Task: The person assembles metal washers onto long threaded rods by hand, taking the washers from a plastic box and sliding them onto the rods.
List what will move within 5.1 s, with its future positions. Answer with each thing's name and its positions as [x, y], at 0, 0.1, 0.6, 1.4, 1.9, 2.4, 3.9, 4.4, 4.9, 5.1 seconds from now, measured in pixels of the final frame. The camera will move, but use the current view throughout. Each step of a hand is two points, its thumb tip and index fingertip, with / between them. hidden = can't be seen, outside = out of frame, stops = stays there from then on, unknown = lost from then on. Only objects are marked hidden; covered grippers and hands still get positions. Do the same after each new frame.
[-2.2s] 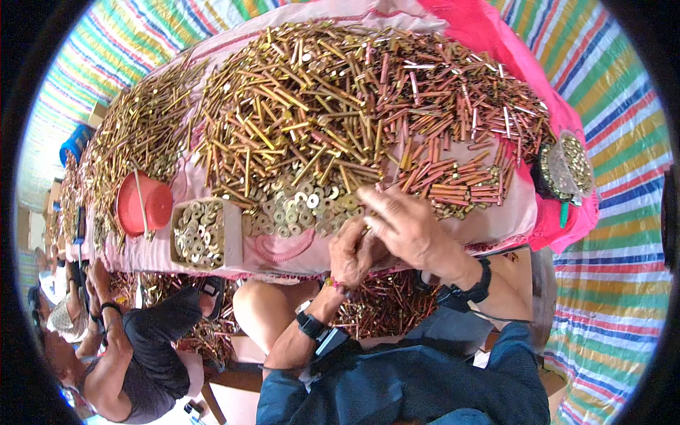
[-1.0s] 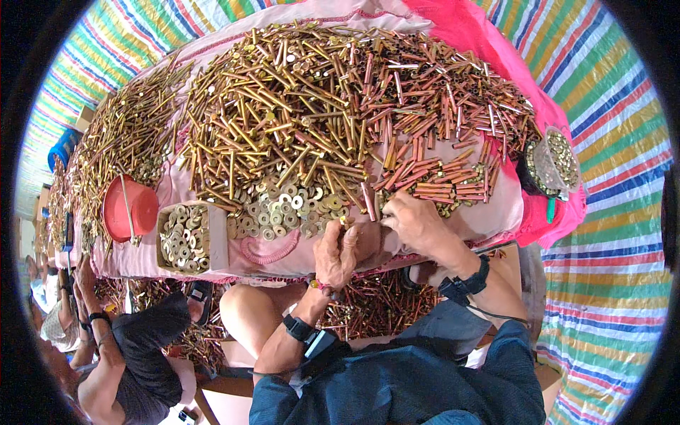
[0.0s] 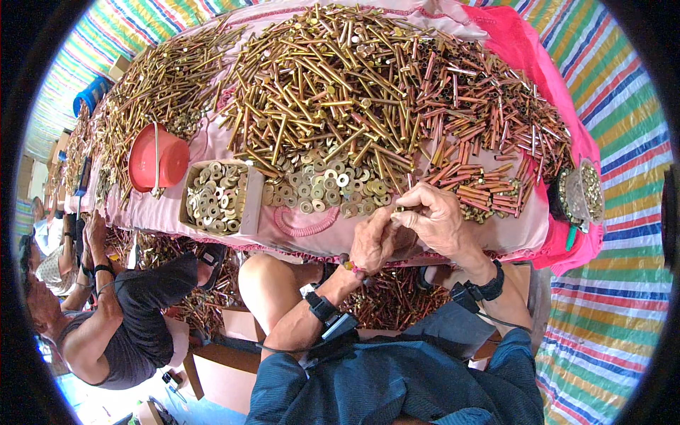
flat metal washer: hidden hidden hidden hidden hidden hidden [410, 190] [390, 211] hidden hidden
left hand: [396, 220]/[395, 213] [395, 221]/[394, 214] [392, 224]/[394, 216] [391, 226]/[392, 217] [394, 225]/[394, 219] [413, 241]/[401, 244] [392, 218]/[387, 214] [396, 218]/[388, 210] stops
right hand: [399, 216]/[401, 206] [397, 217]/[403, 210] [398, 216]/[403, 206] [395, 222]/[397, 209] [390, 222]/[409, 215] [400, 193]/[412, 194] [411, 191]/[412, 201] [409, 188]/[419, 191] [404, 192]/[421, 190] [412, 177]/[419, 183]

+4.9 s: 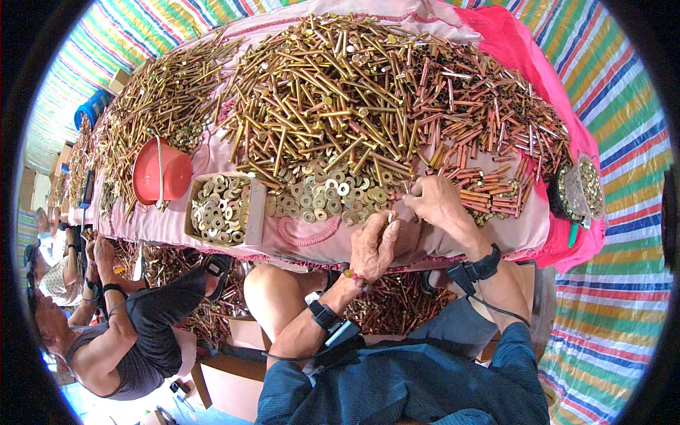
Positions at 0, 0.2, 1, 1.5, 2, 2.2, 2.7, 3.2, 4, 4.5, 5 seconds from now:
long brass-colored bolt: [390, 219] [391, 217] [388, 220] [385, 219] [387, 217] [390, 219] [392, 220] [393, 223] [390, 226] [389, 228] [404, 233]
copper-colored metal sleeve: [409, 195] [415, 182] hidden hidden hidden hidden hidden hidden hidden hidden hidden
small metal nut: hidden hidden hidden hidden [400, 200] [393, 214] [394, 215] [395, 219] [394, 221] [393, 223] hidden
left hand: [397, 225]/[391, 212] [396, 224]/[394, 215] [392, 229]/[390, 207] [388, 225]/[386, 211] [391, 225]/[388, 211] [391, 224]/[390, 209] [387, 229]/[391, 211] [390, 230]/[392, 215] [383, 236]/[392, 215] [386, 236]/[391, 219] [406, 245]/[403, 237]
right hand: [405, 198]/[421, 196] [412, 183]/[419, 189] [420, 203]/[423, 197] [414, 206]/[420, 197] [407, 195]/[395, 197] [399, 203]/[390, 204] [399, 222]/[391, 210] [401, 225]/[390, 211] [395, 229]/[397, 217] [387, 231]/[396, 216] [395, 214]/[406, 212]

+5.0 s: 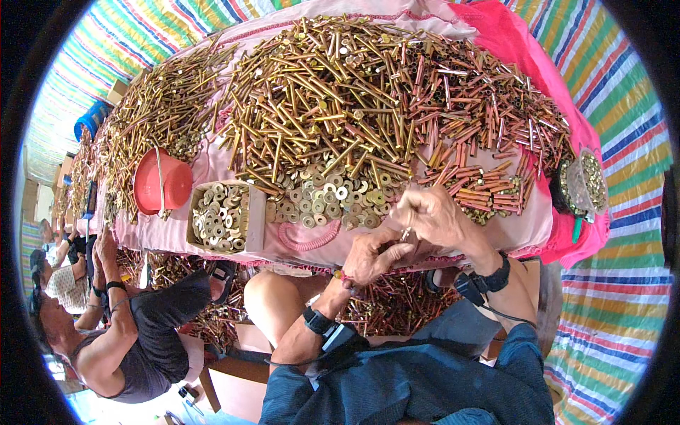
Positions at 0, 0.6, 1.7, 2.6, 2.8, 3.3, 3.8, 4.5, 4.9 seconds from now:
long brass-colored bolt: hidden [397, 153] [367, 223] [391, 221] [386, 218] [388, 220] [391, 219] [394, 221] [386, 216]
copper-colored metal sleeve: hidden hidden hidden hidden hidden hidden [442, 171] [400, 206] [384, 229]
left hand: [407, 247]/[404, 239] [404, 240]/[403, 234] [377, 226]/[376, 223] [397, 228]/[393, 224] [393, 229]/[388, 214] [399, 228]/[384, 202] [396, 226]/[394, 216] [397, 228]/[396, 214] [396, 227]/[388, 210]
right hand: [395, 217]/[405, 215] [402, 155]/[401, 144] [385, 213]/[394, 204] [398, 205]/[403, 205] [446, 171]/[449, 170] [434, 180]/[452, 169] [436, 178]/[446, 161] [403, 212]/[399, 178] [438, 216]/[435, 208]

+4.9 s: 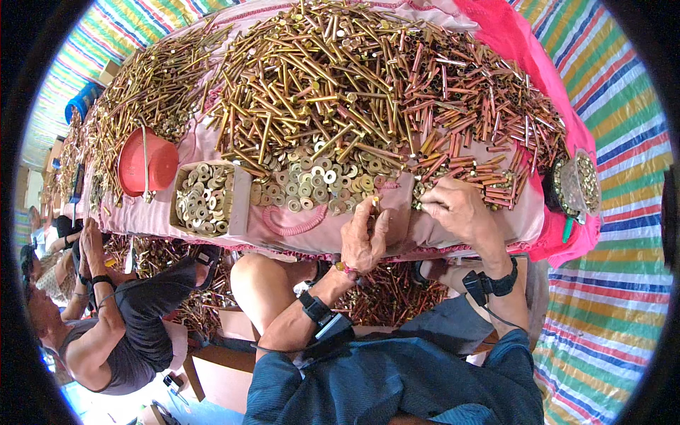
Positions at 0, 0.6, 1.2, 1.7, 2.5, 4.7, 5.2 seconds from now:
long brass-colored bolt: [375, 203] [380, 207] [382, 209] [381, 212] [384, 213] hidden hidden
long brass-colored bolt: hidden hidden hidden hidden hidden [368, 215] [384, 204]
small metal nut: hidden [416, 201] [384, 206] [382, 208] [386, 210] hidden hidden
left hand: [385, 215]/[377, 197] [382, 214]/[379, 202] [383, 217]/[382, 200] [378, 219]/[382, 205] [380, 220]/[383, 203] [379, 214]/[379, 213] [390, 208]/[384, 210]
right hand: [429, 205]/[426, 197] [417, 206]/[420, 200] [390, 209]/[384, 198] [392, 213]/[391, 210] [383, 219]/[383, 197] [387, 188]/[380, 175] [397, 186]/[392, 190]

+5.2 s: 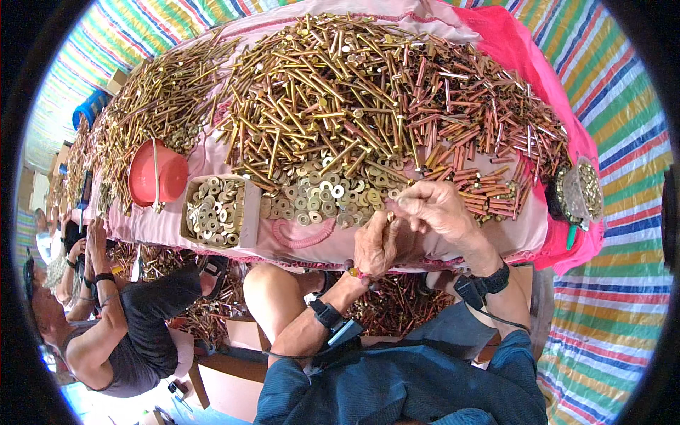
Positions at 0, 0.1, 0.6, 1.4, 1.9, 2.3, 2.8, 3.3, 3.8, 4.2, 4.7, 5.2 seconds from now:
long brass-colored bolt: [390, 217] [391, 217] [388, 218] [386, 217] [387, 216] [388, 215] [392, 219] [391, 220] [378, 226] [382, 218] [390, 219] [390, 220]
copper-colored metal sleeve: hidden hidden hidden hidden hidden [437, 197] [405, 196] [404, 202] [378, 235] [380, 229] [386, 229] hidden
flat metal washer: [394, 195] [392, 210] [388, 218] hidden hidden hidden hidden hidden hidden hidden hidden hidden
small metal nut: hidden hidden hidden hidden hidden hidden hidden hidden hidden hidden [412, 211] [393, 218]
left hand: [395, 221]/[390, 223] [397, 222]/[392, 223] [394, 222]/[389, 206] [395, 223]/[394, 215] [394, 222]/[395, 215] [394, 222]/[394, 215] [396, 227]/[396, 216] [390, 229]/[395, 214] [388, 226]/[385, 208] [391, 218]/[389, 207] [394, 223]/[394, 208] [392, 228]/[394, 210]
right hand: [402, 200]/[397, 204] [396, 210]/[392, 212] [446, 171]/[456, 165] [435, 188]/[443, 172] [438, 200]/[432, 186] [445, 200]/[448, 191] [399, 212]/[404, 210] [399, 217]/[403, 213] [400, 230]/[399, 223] [425, 231]/[426, 223] [414, 219]/[415, 211] [400, 220]/[394, 209]

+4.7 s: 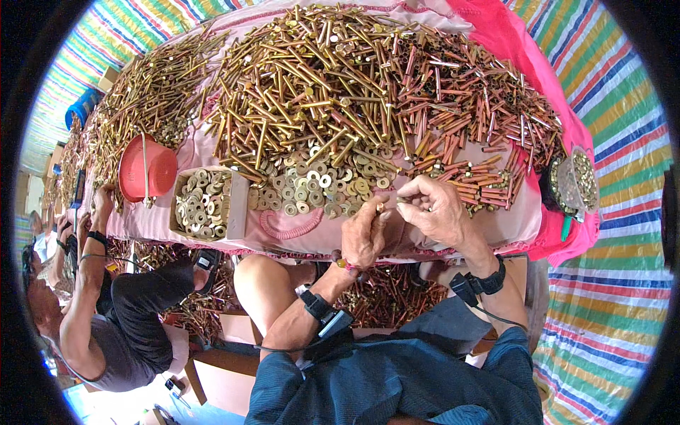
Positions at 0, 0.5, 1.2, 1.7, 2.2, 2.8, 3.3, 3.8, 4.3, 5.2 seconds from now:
long brass-colored bolt: [378, 160] [378, 160] [378, 160] [378, 160] [378, 160] [378, 160] [378, 160] [360, 200] [370, 204] [374, 206]
flat metal washer: hidden hidden hidden hidden hidden hidden hidden hidden [387, 177] [374, 204]
small metal nut: [402, 200] [382, 207] [383, 207] [382, 210] hidden hidden hidden hidden hidden hidden
left hand: [384, 213]/[384, 198] [382, 218]/[384, 200] [380, 219]/[384, 203] [380, 223]/[384, 210] [380, 223]/[383, 211] [381, 221]/[381, 214] [384, 248]/[389, 240] [361, 204]/[367, 202] [375, 210]/[373, 207] [377, 212]/[372, 198]
right hand: [403, 208]/[405, 200] [389, 210]/[382, 198] [383, 213]/[384, 199] [382, 220]/[384, 203] [378, 218]/[386, 203] [380, 218]/[389, 207] [396, 172]/[400, 168] [383, 209]/[385, 199] [388, 184]/[391, 180] [447, 168]/[445, 163]

